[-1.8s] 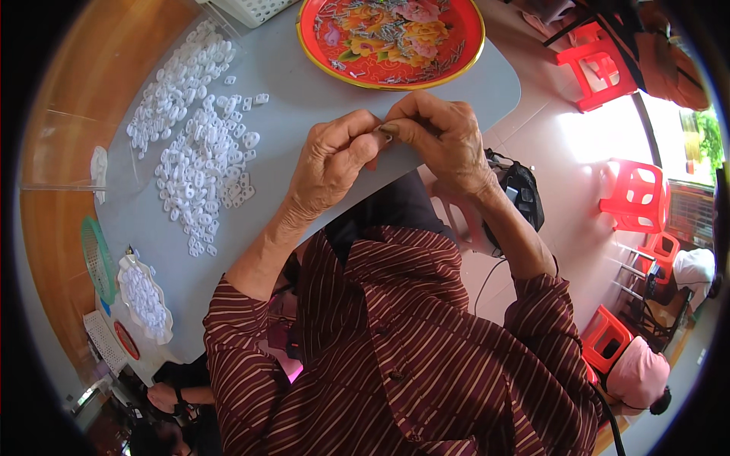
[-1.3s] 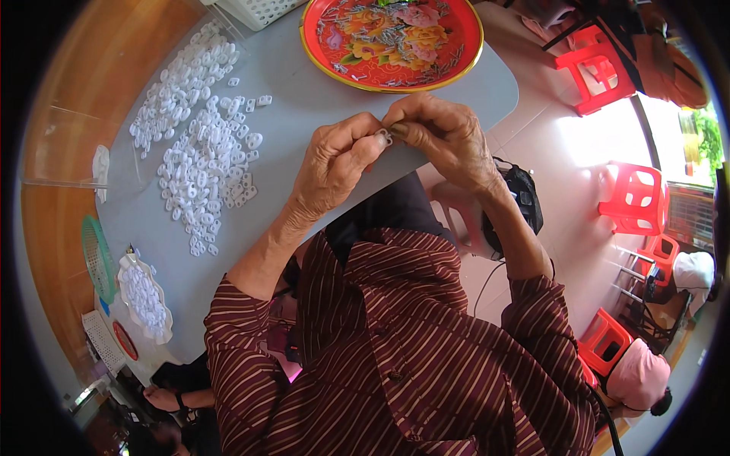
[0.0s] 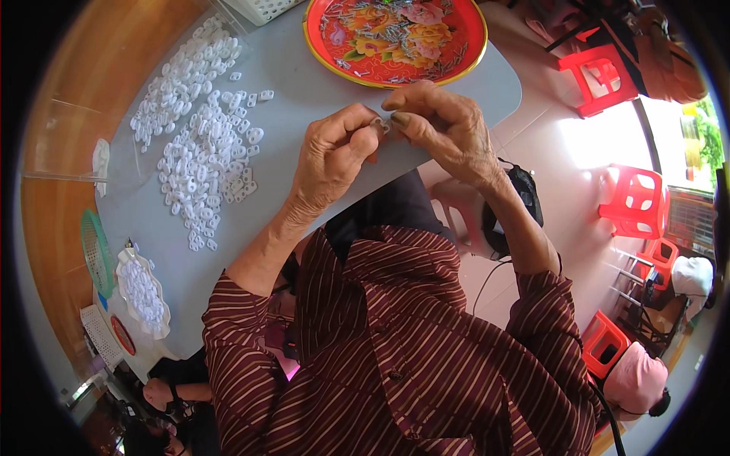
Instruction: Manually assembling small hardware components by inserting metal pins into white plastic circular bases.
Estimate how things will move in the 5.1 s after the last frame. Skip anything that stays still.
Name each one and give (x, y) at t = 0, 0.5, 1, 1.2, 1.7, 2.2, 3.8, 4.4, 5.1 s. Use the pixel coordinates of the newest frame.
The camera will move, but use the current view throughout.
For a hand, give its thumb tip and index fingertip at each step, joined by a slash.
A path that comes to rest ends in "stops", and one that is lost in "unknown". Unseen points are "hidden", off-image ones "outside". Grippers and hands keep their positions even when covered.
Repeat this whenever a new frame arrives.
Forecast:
white oval plastic cap: (254, 135) (254, 135) (254, 135) (254, 135) (254, 135) (261, 129) (376, 107) (372, 114) (377, 123)
left hand: (375, 125)/(373, 137) (376, 122)/(378, 128) (374, 119)/(379, 127) (372, 120)/(374, 128) (336, 132)/(334, 127) (258, 143)/(259, 126) (372, 104)/(369, 106) (358, 107)/(351, 122) (364, 119)/(366, 118)
right hand: (399, 121)/(395, 117) (391, 114)/(389, 109) (392, 109)/(391, 107) (389, 110)/(390, 110) (391, 116)/(392, 112) (381, 131)/(383, 119) (383, 119)/(382, 91) (368, 142)/(369, 102) (377, 140)/(381, 118)

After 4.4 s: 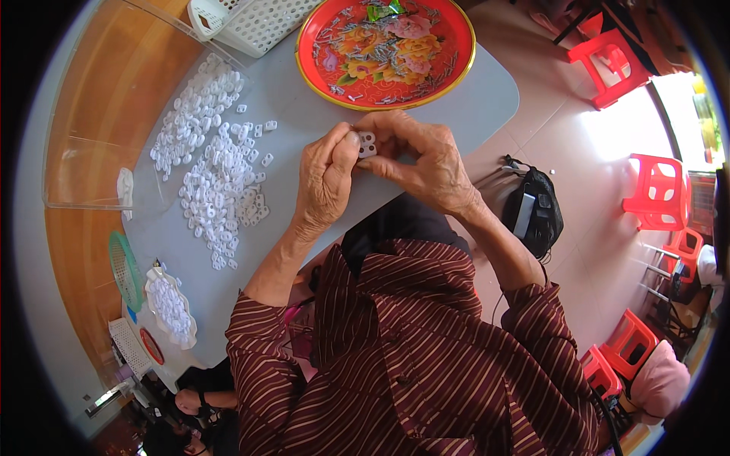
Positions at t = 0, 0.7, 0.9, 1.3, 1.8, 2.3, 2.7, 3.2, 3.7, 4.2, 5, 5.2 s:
white plastic base with two holes: (257, 130) (257, 130) (257, 130) (257, 130) (257, 130) (269, 128) (281, 126) (312, 108) (338, 126) (344, 124) (356, 138) (358, 139)
white plastic base with two holes: (270, 125) (270, 125) (270, 125) (270, 125) (270, 125) (282, 130) (297, 134) stops
left hand: (352, 133)/(348, 146) (359, 143)/(363, 140) (360, 143)/(364, 143) (362, 134)/(361, 148) (367, 133)/(372, 152) (376, 132)/(382, 143) (365, 131)/(373, 148) (314, 119)/(346, 147) (326, 120)/(345, 138) (339, 127)/(356, 142) (351, 141)/(361, 155) (356, 139)/(364, 154)
right hand: (365, 165)/(361, 127) (374, 162)/(375, 141) (375, 159)/(376, 141) (376, 152)/(374, 132) (263, 2)/outside (284, 116)/(272, 116) (294, 115)/(281, 114) (338, 100)/(322, 92) (360, 124)/(345, 118) (359, 118)/(352, 114) (363, 45)/(358, 40) (369, 47)/(365, 41)

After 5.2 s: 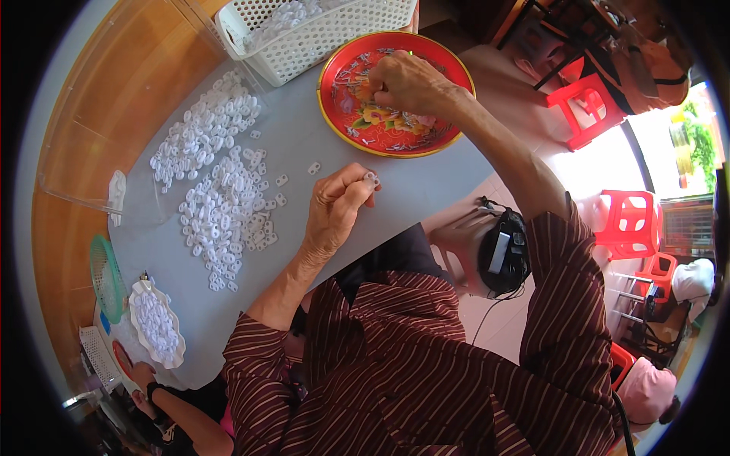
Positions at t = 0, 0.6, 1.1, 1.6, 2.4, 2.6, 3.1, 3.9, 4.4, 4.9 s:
right hand: (380, 92)/(376, 86) (406, 86)/(396, 83) (408, 99)/(402, 90) (409, 94)/(404, 86) (405, 92)/(397, 88) (412, 89)/(407, 82) (413, 85)/(405, 77) (409, 90)/(415, 85) (397, 175)/(389, 167) (392, 183)/(389, 167)

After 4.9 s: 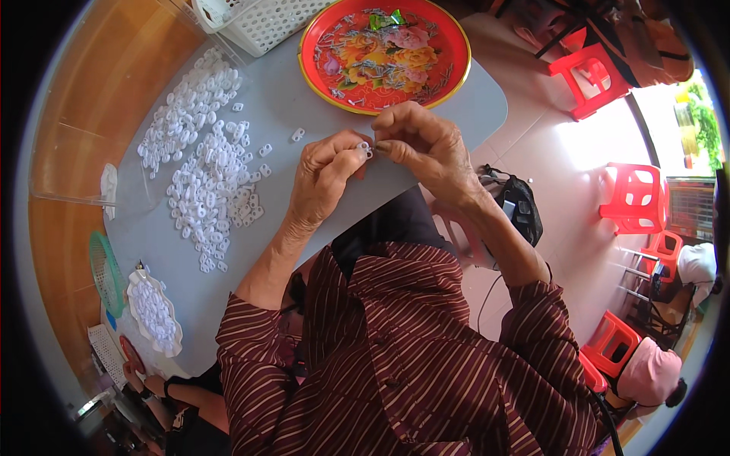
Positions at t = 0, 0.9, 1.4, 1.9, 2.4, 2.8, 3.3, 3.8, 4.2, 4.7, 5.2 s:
white plastic base with two holes: (365, 149) (370, 151) (375, 145) (383, 147) (385, 138) (389, 140) (387, 141) (384, 144) (376, 151) stops
white oval plastic cap: hidden hidden hidden hidden hidden hidden hidden (240, 135) (333, 147) (366, 146) (371, 142)
left hand: (358, 148)/(362, 162) (364, 151)/(367, 159) (372, 152)/(372, 154) (376, 154)/(375, 157) (339, 141)/(340, 134) (236, 132)/(237, 130) (224, 130)/(226, 126) (238, 139)/(237, 132) (323, 139)/(334, 144) (363, 138)/(365, 144) (372, 135)/(360, 141)
right hand: (383, 145)/(379, 128) (384, 148)/(381, 140) (384, 143)/(387, 143) (389, 143)/(389, 145) (392, 138)/(391, 136) (394, 143)/(394, 138) (391, 146)/(393, 141) (388, 148)/(390, 140) (379, 157)/(374, 142) (381, 162)/(375, 132) (384, 156)/(378, 127)

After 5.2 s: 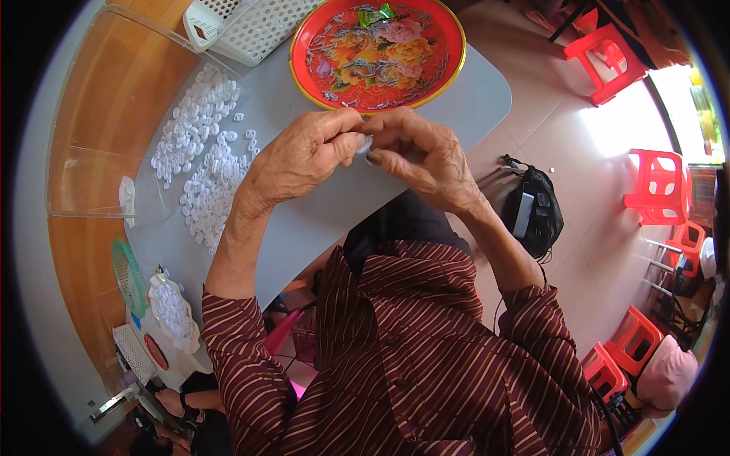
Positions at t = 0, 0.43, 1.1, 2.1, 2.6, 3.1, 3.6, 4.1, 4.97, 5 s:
white plastic base with two holes: (371, 157) (372, 156) (371, 155) (373, 159) (371, 154) (372, 154) (373, 157) (372, 156) (377, 143) (377, 143)
left hand: (363, 137)/(354, 143) (362, 137)/(366, 142) (365, 138)/(367, 147) (347, 133)/(358, 148) (347, 132)/(365, 147) (351, 133)/(363, 149) (356, 139)/(358, 149) stops

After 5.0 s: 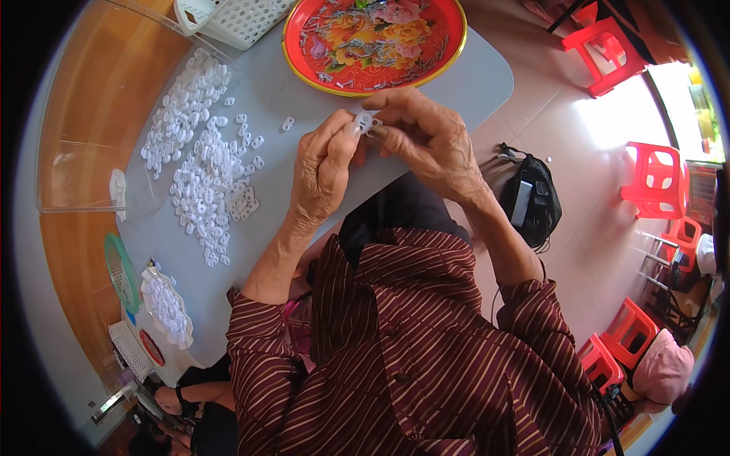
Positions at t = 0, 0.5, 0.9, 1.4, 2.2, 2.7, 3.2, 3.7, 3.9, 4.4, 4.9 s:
white plastic base with two holes: (375, 125) (371, 138) (376, 142) (373, 142) (373, 141) (374, 136) outside hidden hidden hidden hidden
white plastic base with two holes: (287, 123) (287, 123) (287, 123) (287, 123) (287, 123) (287, 123) (287, 123) (287, 123) (281, 128) (289, 84) (327, 99)
white oval plastic cap: (363, 122) (364, 130) (369, 135) (368, 135) (370, 137) (370, 134) outside hidden hidden hidden hidden
left hand: (353, 122)/(355, 140) (351, 127)/(350, 140) (355, 132)/(351, 143) (355, 130)/(353, 141) (357, 133)/(354, 145) (359, 129)/(355, 148) (378, 143)/(376, 153) (393, 141)/(397, 139) (392, 141)/(401, 130) (372, 139)/(374, 145) (326, 105)/(337, 108)
right hand: (376, 133)/(370, 105) (366, 157)/(366, 116) (369, 160)/(372, 127) (368, 158)/(368, 124) (371, 157)/(376, 135) (374, 150)/(372, 127) outside (292, 111)/(287, 111) (294, 114)/(298, 111) (312, 78)/(304, 75) (348, 99)/(343, 94)

